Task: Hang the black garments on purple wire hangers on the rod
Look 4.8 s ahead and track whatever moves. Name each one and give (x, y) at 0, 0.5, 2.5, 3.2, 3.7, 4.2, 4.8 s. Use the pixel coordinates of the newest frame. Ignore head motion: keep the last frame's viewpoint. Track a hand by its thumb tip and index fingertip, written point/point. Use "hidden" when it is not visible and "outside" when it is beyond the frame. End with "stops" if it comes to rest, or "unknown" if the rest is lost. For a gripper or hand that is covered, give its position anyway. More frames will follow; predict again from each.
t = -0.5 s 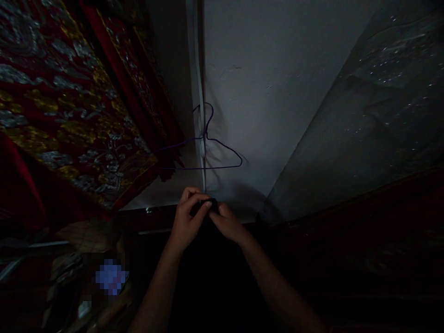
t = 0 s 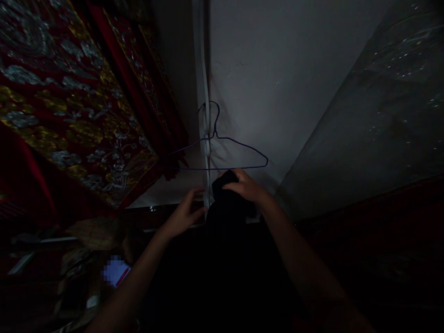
black short-sleeved dress: (223, 236) (215, 236) (225, 223) (210, 232) (203, 235) (212, 214) (213, 218)
purple wire hanger: (214, 152) (214, 152) (214, 146) (202, 167) (174, 182) (207, 144) (205, 152)
left hand: (207, 209)/(207, 191) (197, 205)/(199, 203) (173, 156)/(173, 157) (207, 187)/(213, 183) (168, 174)/(168, 173) (202, 199)/(207, 181) (210, 221)/(208, 224)
right hand: (221, 185)/(223, 185) (223, 166)/(217, 159) (281, 157)/(261, 167) (247, 246)/(228, 236) (231, 180)/(232, 190) (266, 141)/(262, 150) (229, 205)/(230, 208)

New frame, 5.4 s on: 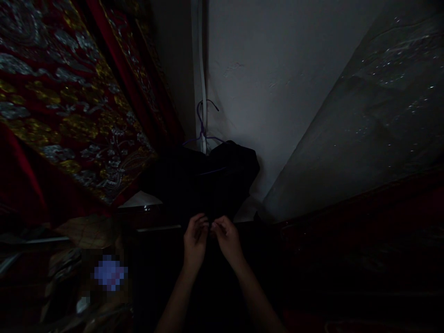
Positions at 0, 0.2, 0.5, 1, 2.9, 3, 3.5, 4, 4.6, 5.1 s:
black short-sleeved dress: (208, 213) (208, 213) (208, 214) (208, 215) (202, 214) (203, 219) (212, 249) (205, 231) (209, 229) (225, 220)
purple wire hanger: (204, 148) (204, 148) (204, 148) (204, 148) (204, 148) (204, 148) (204, 148) (204, 148) (217, 152) (207, 147)
left hand: (207, 227)/(204, 217) (209, 229)/(208, 217) (209, 232)/(211, 235) (208, 229)/(210, 229) (145, 196)/(150, 204) (159, 199)/(162, 204) (207, 200)/(210, 192) (177, 214)/(179, 215) (177, 166)/(182, 156) (169, 153)/(168, 154)
right hand: (211, 223)/(213, 227) (212, 224)/(216, 225) (211, 227)/(216, 228) (210, 226)/(213, 231) (209, 205)/(213, 213) (215, 202)/(218, 211) (213, 204)/(209, 207) (219, 168)/(224, 175) (235, 181)/(230, 170) (262, 150)/(259, 155)

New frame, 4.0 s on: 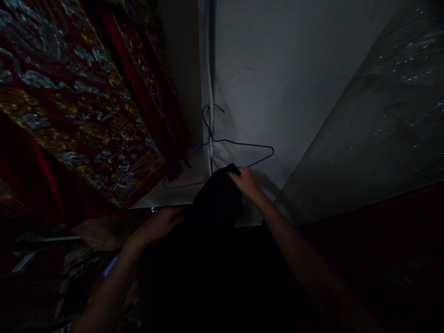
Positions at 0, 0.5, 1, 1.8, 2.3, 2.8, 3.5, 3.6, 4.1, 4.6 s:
black short-sleeved dress: (212, 236) (216, 234) (232, 226) (223, 214) (222, 232) (213, 204) (201, 217) (205, 219) (214, 216) (215, 219)
purple wire hanger: (214, 157) (221, 158) (211, 151) (188, 142) (204, 193) (227, 134) (216, 149) stops
left hand: (184, 218)/(186, 219) (184, 170)/(189, 159) (175, 157)/(175, 158) (179, 145)/(179, 146) (231, 175)/(238, 178) (161, 192)/(176, 189) (182, 218)/(171, 213) (185, 228)/(168, 222) (212, 233)/(215, 235) (204, 215)/(207, 216)
right hand: (226, 171)/(230, 178) (242, 185)/(237, 173) (270, 153)/(268, 159) (298, 140)/(255, 158) unknown

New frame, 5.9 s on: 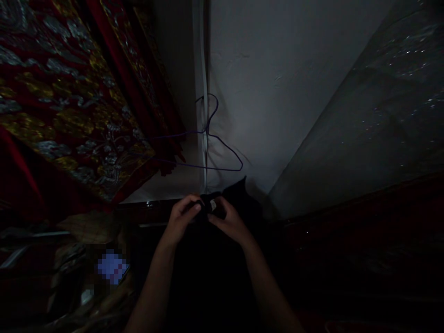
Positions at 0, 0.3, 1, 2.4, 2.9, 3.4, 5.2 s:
black short-sleeved dress: (212, 250) (209, 252) (207, 237) (206, 235) (229, 220) (221, 217) (214, 211)
purple wire hanger: (201, 150) (201, 150) (201, 150) (216, 153) (212, 141) (209, 141) (203, 139)
left hand: (203, 205)/(203, 207) (209, 200)/(211, 199) (174, 213)/(172, 211) (179, 150)/(189, 142) (182, 147)/(183, 140) (171, 151)/(172, 153) unknown
right hand: (207, 214)/(210, 208) (208, 212)/(201, 213) (222, 169)/(229, 178) (233, 187)/(226, 173) unknown

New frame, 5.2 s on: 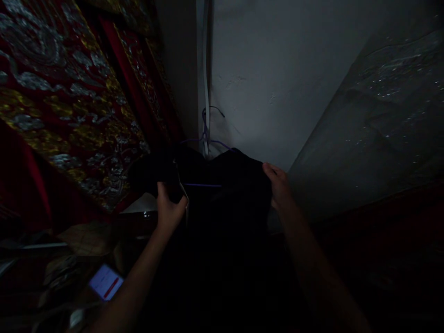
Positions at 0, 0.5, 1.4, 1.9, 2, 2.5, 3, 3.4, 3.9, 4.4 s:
black short-sleeved dress: (215, 222) (220, 229) (202, 222) (209, 223) (207, 225) (210, 228) (201, 220) (207, 254) (213, 245) (209, 243)
right hand: (262, 161)/(258, 165) (263, 168)/(259, 172) (205, 233)/(205, 247) (204, 227)/(206, 244) (209, 205)/(210, 220) (209, 169)/(209, 183) (204, 202)/(206, 214) (203, 219)/(206, 206) (225, 186)/(215, 178) (233, 176)/(240, 184)

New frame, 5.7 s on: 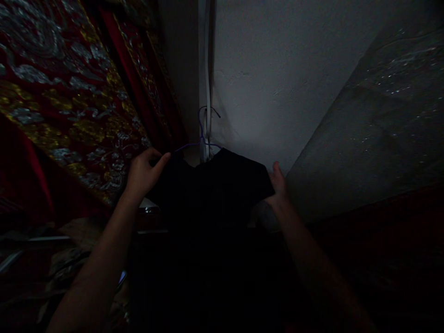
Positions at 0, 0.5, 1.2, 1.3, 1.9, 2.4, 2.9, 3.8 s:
black short-sleeved dress: (212, 222) (196, 223) (208, 207) (207, 207) (198, 216) (209, 217) (209, 217) (199, 219)
purple wire hanger: (204, 151) (179, 160) (237, 134) (232, 133) (214, 151) stops
left hand: (168, 154)/(165, 159) (186, 158)/(186, 161) (157, 177)/(175, 180) (156, 181)/(173, 182) (184, 212)/(186, 210) (212, 237)/(211, 232) (215, 222)/(215, 224) (158, 195)/(160, 202)
right hand: (270, 155)/(254, 159) (223, 200)/(219, 183) (242, 169)/(257, 143) (240, 168)/(254, 141) (206, 210)/(214, 203) (210, 225)/(214, 239) (219, 156)/(219, 166) (210, 208)/(209, 215)

